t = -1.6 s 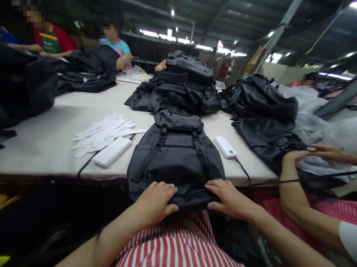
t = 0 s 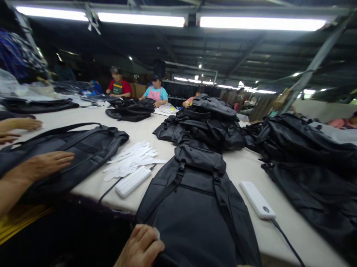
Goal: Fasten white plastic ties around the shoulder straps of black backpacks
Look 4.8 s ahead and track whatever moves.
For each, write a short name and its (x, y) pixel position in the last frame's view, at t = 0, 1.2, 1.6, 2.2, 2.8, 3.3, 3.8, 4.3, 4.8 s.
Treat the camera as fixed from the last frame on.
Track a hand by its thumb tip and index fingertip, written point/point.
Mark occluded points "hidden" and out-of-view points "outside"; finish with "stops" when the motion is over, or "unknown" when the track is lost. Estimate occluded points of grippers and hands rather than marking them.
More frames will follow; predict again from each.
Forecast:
black backpack: (196, 209) (193, 202) (197, 209) (197, 215) (194, 203) (198, 207) (194, 201) (196, 202) (198, 201)

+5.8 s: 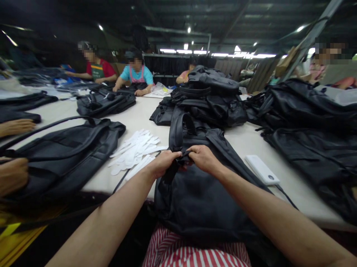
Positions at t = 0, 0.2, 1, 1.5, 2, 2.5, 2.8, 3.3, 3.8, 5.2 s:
black backpack: (202, 185) (201, 185) (202, 183) (208, 182) (208, 180) (205, 181) (203, 183) (200, 183) (203, 183) (225, 183)
left hand: (183, 154)/(186, 161) (182, 155)/(186, 164) (193, 162)/(195, 156) (204, 159)/(205, 161) (197, 169)/(199, 171) (193, 169)/(196, 176) (188, 179)/(189, 184) (182, 181)/(183, 183) (179, 180)/(182, 189) (251, 199)/(249, 191)
right hand: (190, 153)/(184, 155) (190, 156)/(183, 154) (196, 159)/(194, 160) (209, 156)/(210, 158) (207, 157)/(211, 163) (199, 151)/(200, 162) (193, 152)/(196, 162) (193, 152)/(194, 164) (182, 142)/(179, 149) (297, 188)/(291, 186)

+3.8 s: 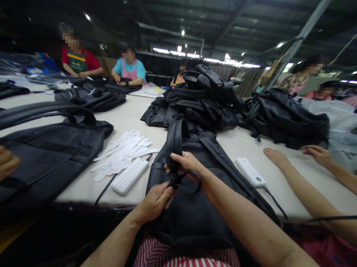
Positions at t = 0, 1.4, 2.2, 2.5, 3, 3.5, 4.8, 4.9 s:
black backpack: (198, 189) (217, 187) (209, 190) (210, 189) (212, 186) (218, 190) (218, 184) (218, 184)
left hand: (173, 187)/(176, 195) (247, 205)/(244, 196) (245, 156)/(246, 160) (251, 158)/(249, 160) (250, 162)/(247, 165) (299, 166)/(295, 169) (266, 161)/(266, 159) (268, 163)/(268, 161)
right hand: (176, 146)/(173, 153) (286, 192)/(280, 190) (246, 164)/(254, 172) (255, 175)/(259, 180) (256, 175)/(265, 185) (320, 171)/(307, 180) (262, 181)/(257, 169) (258, 180)/(254, 169)

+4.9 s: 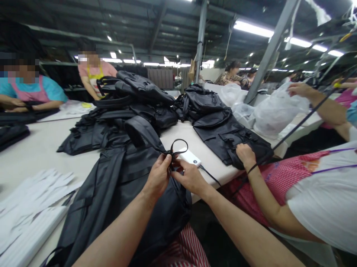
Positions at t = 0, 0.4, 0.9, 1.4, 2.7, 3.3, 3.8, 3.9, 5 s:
black backpack: (127, 200) (131, 201) (130, 203) (130, 203) (129, 207) (127, 202) (127, 201) (128, 201) (121, 210)
left hand: (172, 155)/(175, 152) (172, 160)/(176, 154) (177, 161)/(178, 155) (178, 160)/(180, 157) (165, 163)/(171, 164) (162, 162)/(170, 163) (155, 158)/(161, 160) (155, 157)/(160, 159) (137, 190)/(150, 187)
right hand: (173, 172)/(170, 163) (173, 175)/(170, 172) (179, 161)/(176, 156) (182, 153)/(179, 150) (169, 186)/(169, 180) (182, 184)/(184, 183) (184, 188)/(181, 188) (183, 188)/(177, 188) (187, 197)/(181, 187)

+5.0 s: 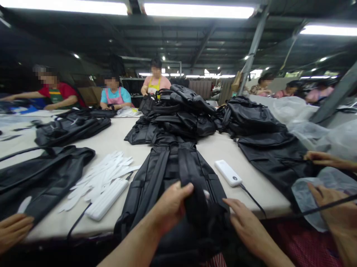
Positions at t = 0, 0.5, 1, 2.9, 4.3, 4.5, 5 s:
black backpack: (172, 197) (167, 204) (161, 212) (173, 198) (173, 199) (171, 196) (165, 185)
left hand: (192, 185)/(200, 186) (132, 237)/(137, 238) (116, 240)/(121, 229) (168, 226)/(169, 218) (159, 202)/(168, 202) (160, 202)/(167, 203) (162, 203)/(165, 212)
right hand: (229, 210)/(221, 197) (204, 219)/(201, 211) (139, 194)/(142, 192) (168, 196)/(166, 195) (162, 197)/(162, 192) (161, 197)/(162, 193) (134, 167)/(135, 166)

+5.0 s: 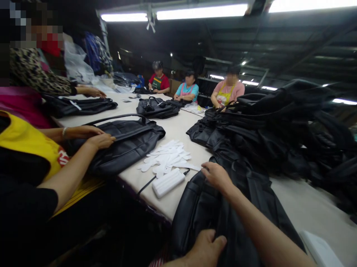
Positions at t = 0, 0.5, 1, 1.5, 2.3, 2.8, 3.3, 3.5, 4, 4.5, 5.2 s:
black backpack: (234, 215) (229, 207) (233, 228) (245, 240) (251, 242) (254, 243) (250, 242) (249, 242) (250, 245) (247, 242) (245, 246)
white serrated plastic tie: hidden (183, 162) (251, 232) outside (235, 264) (216, 235) (215, 223) (221, 229) (238, 249) (234, 235) (213, 221)
left hand: (228, 237)/(226, 249) (223, 237)/(221, 244) (228, 233)/(231, 241) (229, 235)/(229, 243) (214, 208)/(212, 215) (215, 199)/(211, 203) unknown
right hand: (205, 170)/(203, 168) (186, 161)/(186, 163) (257, 234)/(245, 223) outside/(273, 264) outside/(225, 252) (214, 229)/(206, 223) (210, 208)/(206, 211) (215, 217)/(214, 222) outside/(241, 235) (248, 238)/(242, 236) (219, 225)/(214, 223)

